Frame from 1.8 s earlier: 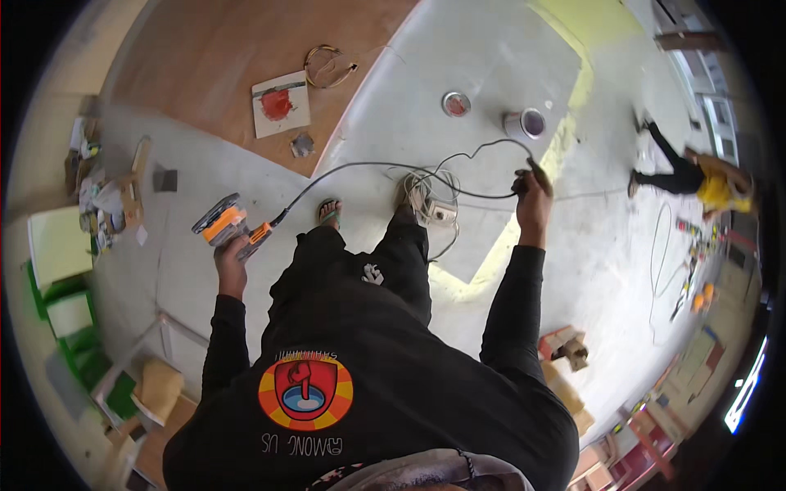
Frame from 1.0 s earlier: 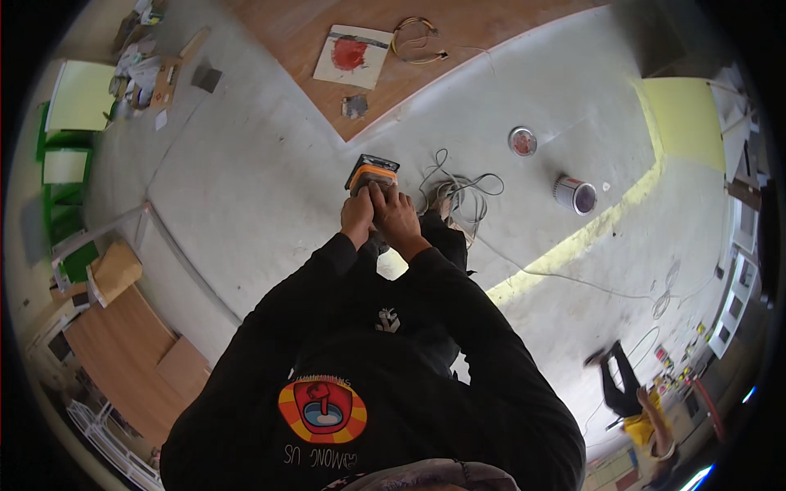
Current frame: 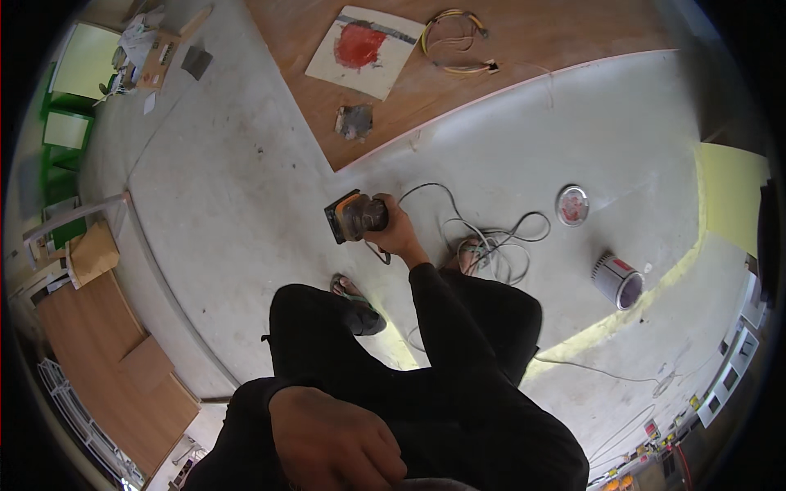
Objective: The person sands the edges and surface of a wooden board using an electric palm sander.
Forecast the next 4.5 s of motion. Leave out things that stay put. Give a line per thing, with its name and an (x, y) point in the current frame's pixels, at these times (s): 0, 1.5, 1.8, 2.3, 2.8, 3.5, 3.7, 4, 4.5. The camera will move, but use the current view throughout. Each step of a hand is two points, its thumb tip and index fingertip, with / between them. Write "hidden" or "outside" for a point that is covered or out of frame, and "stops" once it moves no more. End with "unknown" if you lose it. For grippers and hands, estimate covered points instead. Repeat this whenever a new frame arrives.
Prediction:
orange and gray electric palm sander: (355, 216) (389, 182) (367, 186) (350, 191) (351, 187) (357, 185) (372, 176) (354, 187) (357, 185)
left hand: outside (318, 141)/(312, 138) (314, 98)/(293, 106) (319, 95)/(297, 105) stops
right hand: (368, 232)/(377, 199) (405, 190)/(403, 185) (369, 201)/(380, 193) (352, 204)/(366, 194) (356, 201)/(370, 191) (359, 196)/(374, 189) (374, 187)/(388, 180) (356, 197)/(371, 191) (359, 196)/(374, 188)

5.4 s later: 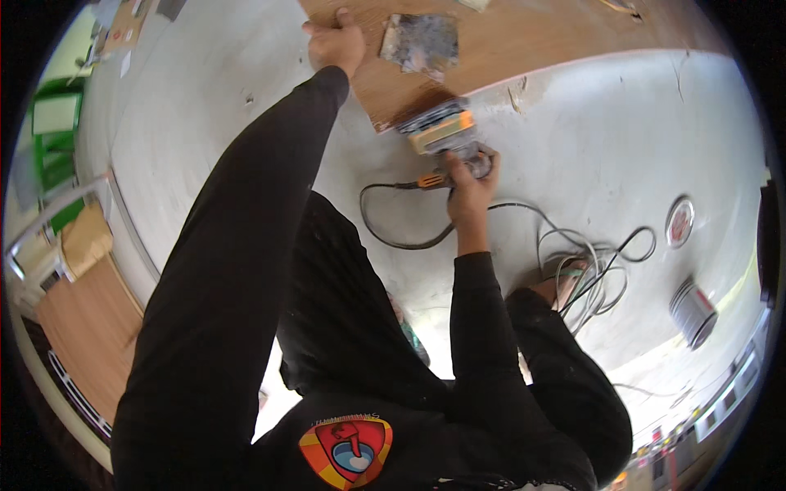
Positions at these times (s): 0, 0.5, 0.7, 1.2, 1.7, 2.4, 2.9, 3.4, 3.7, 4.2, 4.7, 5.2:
orange and gray electric palm sander: (445, 136) (440, 130) (393, 148) (400, 147) (443, 127) (433, 131) (444, 126) (442, 130) (397, 151) (430, 136) (409, 149) (435, 141)
right hand: (445, 156)/(469, 149) (448, 147)/(457, 146) (417, 159)/(413, 161) (447, 161)/(416, 158) (485, 145)/(456, 139) (468, 147)/(444, 143) (481, 142)/(454, 136) (476, 144)/(452, 141) (427, 161)/(414, 159) (442, 156)/(457, 152) (416, 169)/(439, 161) (431, 164)/(468, 152)

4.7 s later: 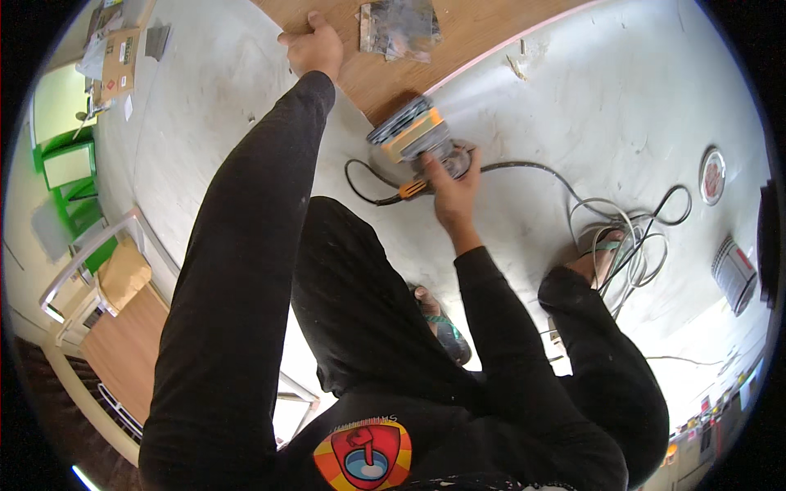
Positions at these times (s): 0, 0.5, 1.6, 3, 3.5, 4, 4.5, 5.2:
orange and gray electric palm sander: (416, 137) (441, 125) (414, 147) (429, 137) (446, 129) (439, 131) (432, 138) (444, 127)
right hand: (427, 157)/(450, 145) (441, 150)/(478, 131) (412, 173)/(446, 151) (466, 139)/(450, 136) (478, 136)/(459, 135) (471, 143)/(461, 137) (464, 148)/(462, 139) (480, 140)/(477, 132)

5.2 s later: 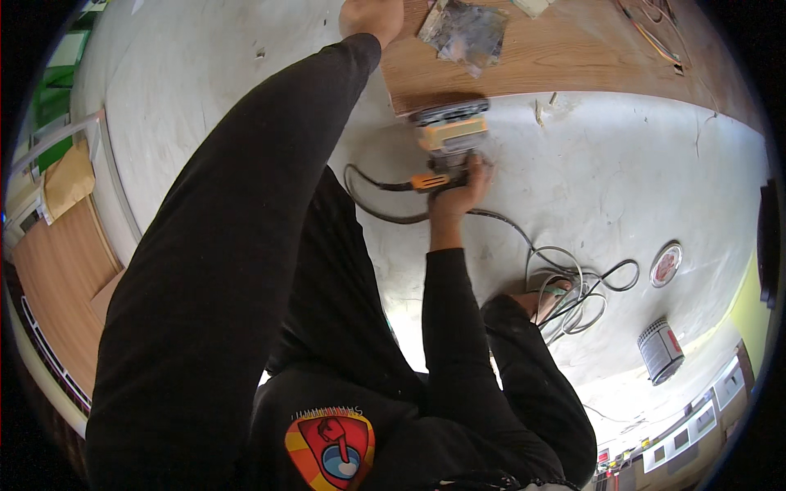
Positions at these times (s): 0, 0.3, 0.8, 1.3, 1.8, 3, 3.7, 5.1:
orange and gray electric palm sander: (452, 136) (514, 129) (442, 128) (462, 122) (493, 121) (427, 131) (487, 126) (569, 121)
right hand: (482, 161)/(479, 152) (538, 154)/(528, 146) (462, 152)/(470, 153) (475, 145)/(486, 148) (501, 141)/(509, 144) (433, 151)/(449, 151) (500, 146)/(510, 146) (599, 154)/(574, 135)

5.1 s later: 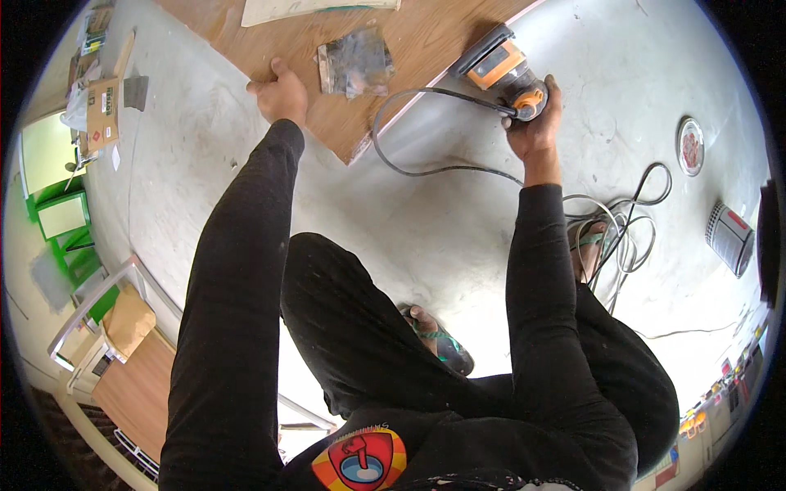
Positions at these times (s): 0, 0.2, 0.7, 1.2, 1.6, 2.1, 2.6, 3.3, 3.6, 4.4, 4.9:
orange and gray electric palm sander: (501, 69) (469, 92) (486, 79) (498, 69) (423, 131) (438, 118) (383, 164) (366, 181) (382, 165) (353, 196) (335, 202)
right hand: (548, 79)/(514, 78) (523, 95)/(489, 99) (536, 86)/(503, 95) (546, 77)/(511, 83) (478, 130)/(440, 141) (485, 122)/(458, 120) (395, 186)/(413, 171) (379, 200)/(400, 180) (389, 190)/(412, 169) (361, 226)/(382, 197) (346, 236)/(364, 203)

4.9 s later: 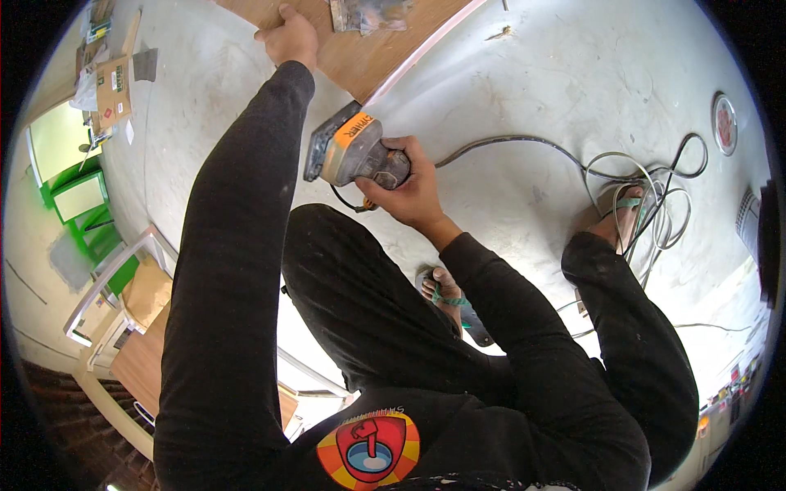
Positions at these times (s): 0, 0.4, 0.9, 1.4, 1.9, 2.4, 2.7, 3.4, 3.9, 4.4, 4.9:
orange and gray electric palm sander: (352, 149) (374, 148) (379, 134) (476, 36) outside outside outside outside outside outside outside
left hand: (285, 5)/(261, 33) (285, 4)/(261, 33) (281, 6)/(262, 34) (283, 10)/(265, 39) (285, 15)/(269, 42) (285, 21)/(270, 45) (286, 19)/(268, 45) (181, 78)/(179, 53) (683, 132)/outside (698, 121)/(653, 6) (693, 205)/(685, 86)
right hand: (364, 184)/(385, 149) (379, 180)/(402, 149) (389, 162)/(411, 134) (492, 56)/(511, 43) outside outside outside outside outside outside/(544, 7) outside/(547, 15)

